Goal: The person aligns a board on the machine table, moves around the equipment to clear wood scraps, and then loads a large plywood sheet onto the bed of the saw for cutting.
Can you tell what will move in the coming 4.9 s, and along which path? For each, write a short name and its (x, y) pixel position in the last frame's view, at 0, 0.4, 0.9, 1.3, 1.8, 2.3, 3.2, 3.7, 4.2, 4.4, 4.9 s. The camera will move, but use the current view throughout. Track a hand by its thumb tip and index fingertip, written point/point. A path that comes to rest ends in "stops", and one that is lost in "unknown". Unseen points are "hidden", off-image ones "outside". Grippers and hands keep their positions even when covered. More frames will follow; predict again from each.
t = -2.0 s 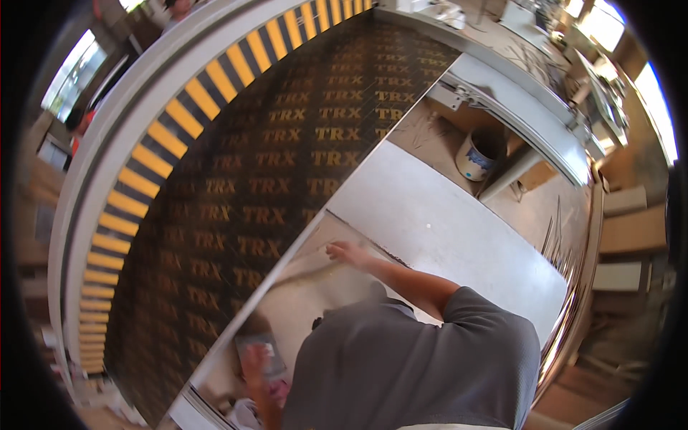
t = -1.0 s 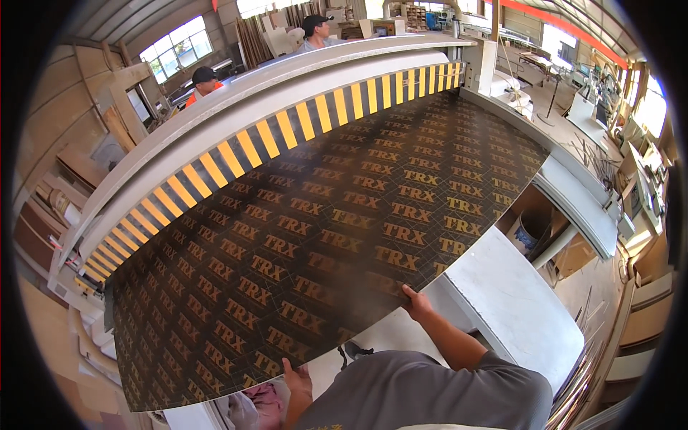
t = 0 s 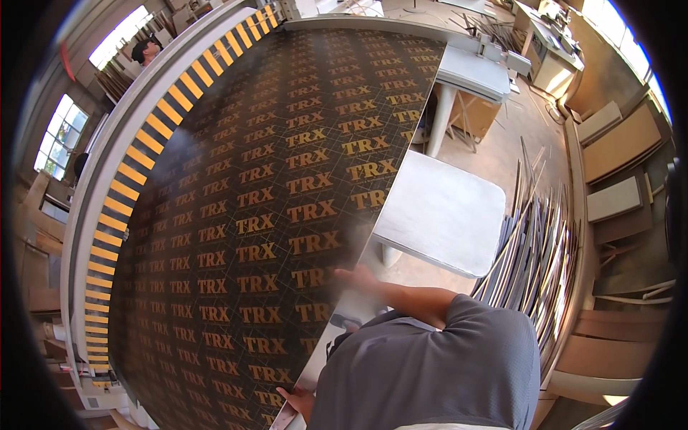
large dark plywood sheet with gold TRX print: (242, 202) (251, 198) (249, 209) (245, 220) (206, 241) (195, 229) (196, 237) (188, 281) (193, 294) (205, 303) (223, 303)
left hand: (276, 389)/(285, 381) (271, 390)/(283, 383) (273, 388)/(281, 380) (277, 388)/(284, 379) (282, 388)/(286, 377) (285, 387)/(292, 380) (287, 386)/(292, 379) (286, 384)/(294, 376) (289, 383)/(300, 380) (290, 380)/(305, 380) (287, 378)/(297, 376)
right hand: (337, 268)/(337, 275) (338, 267)/(337, 273) (336, 267)/(334, 267) (338, 269)/(338, 268) (349, 258)/(342, 260) (353, 253)/(357, 260) (355, 253)/(362, 260) (356, 248)/(357, 255) (354, 245)/(366, 256) (356, 242)/(363, 252) (358, 236)/(368, 248)

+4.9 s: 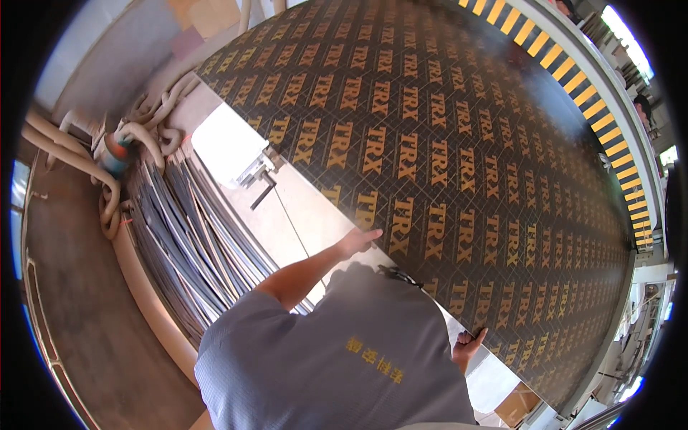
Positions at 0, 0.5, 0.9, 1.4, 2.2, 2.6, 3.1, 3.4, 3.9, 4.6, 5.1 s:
large dark plywood sheet with gold TRX print: (457, 163) (450, 138) (470, 135) (522, 172) (535, 210) (548, 237) (539, 226) (535, 220) (532, 214) stops
left hand: (380, 230)/(378, 239) (377, 231)/(374, 241) (379, 229)/(378, 239) (369, 225)/(371, 232) (367, 217)/(367, 226) (370, 213)/(368, 220) (370, 215)/(367, 222) (370, 218)/(367, 225) stops
right hand: (487, 328)/(475, 335) (486, 328)/(471, 341) (482, 333)/(468, 339) (480, 327)/(463, 326) (479, 320)/(464, 321) (482, 320)/(471, 320) (482, 319)/(469, 323) (482, 321)/(470, 329) stops

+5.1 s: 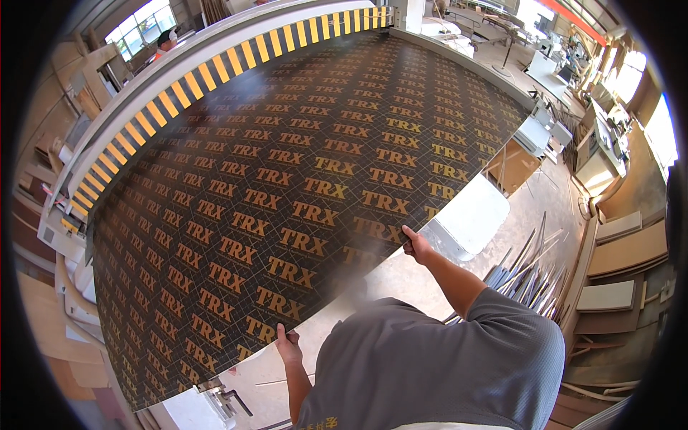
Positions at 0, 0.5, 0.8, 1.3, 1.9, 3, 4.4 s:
large dark plywood sheet with gold TRX print: (301, 166) (301, 165) (301, 165) (298, 165) (261, 183) (217, 213) (236, 227)
left hand: (280, 322)/(285, 326) (280, 323)/(285, 327) (280, 322)/(285, 326) (282, 322)/(286, 327) (284, 323)/(293, 329) (288, 317)/(297, 319) (211, 313)/(198, 312)
right hand: (404, 225)/(411, 238) (404, 226)/(409, 237) (404, 225)/(411, 237) (405, 225)/(411, 238) (407, 224)/(411, 235) (411, 218)/(414, 232) (402, 181)/(407, 168)

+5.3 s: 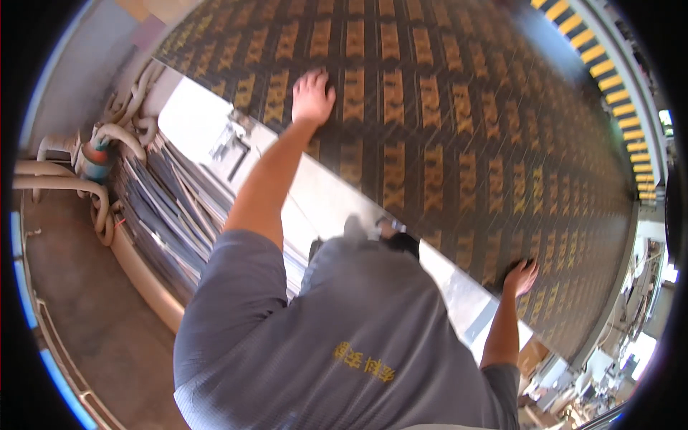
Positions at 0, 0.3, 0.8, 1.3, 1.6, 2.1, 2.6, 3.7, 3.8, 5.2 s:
large dark plywood sheet with gold TRX print: (457, 107) (456, 135) (446, 146) (451, 153) (463, 133) (515, 83) (521, 92) (536, 109) (538, 109) (532, 112)
left hand: (333, 89)/(327, 72) (335, 108)/(331, 85) (329, 109)/(326, 87) (326, 109)/(328, 89) (329, 106)/(328, 86) (323, 119)/(324, 98) (297, 146)/(275, 145) (323, 141)/(331, 139) stops
right hand: (526, 257)/(537, 258) (527, 257)/(538, 258) (523, 266)/(535, 263) (521, 266)/(533, 262) (522, 264)/(534, 260) (504, 272)/(518, 268) (481, 295)/(473, 292) (494, 277)/(492, 272) stops

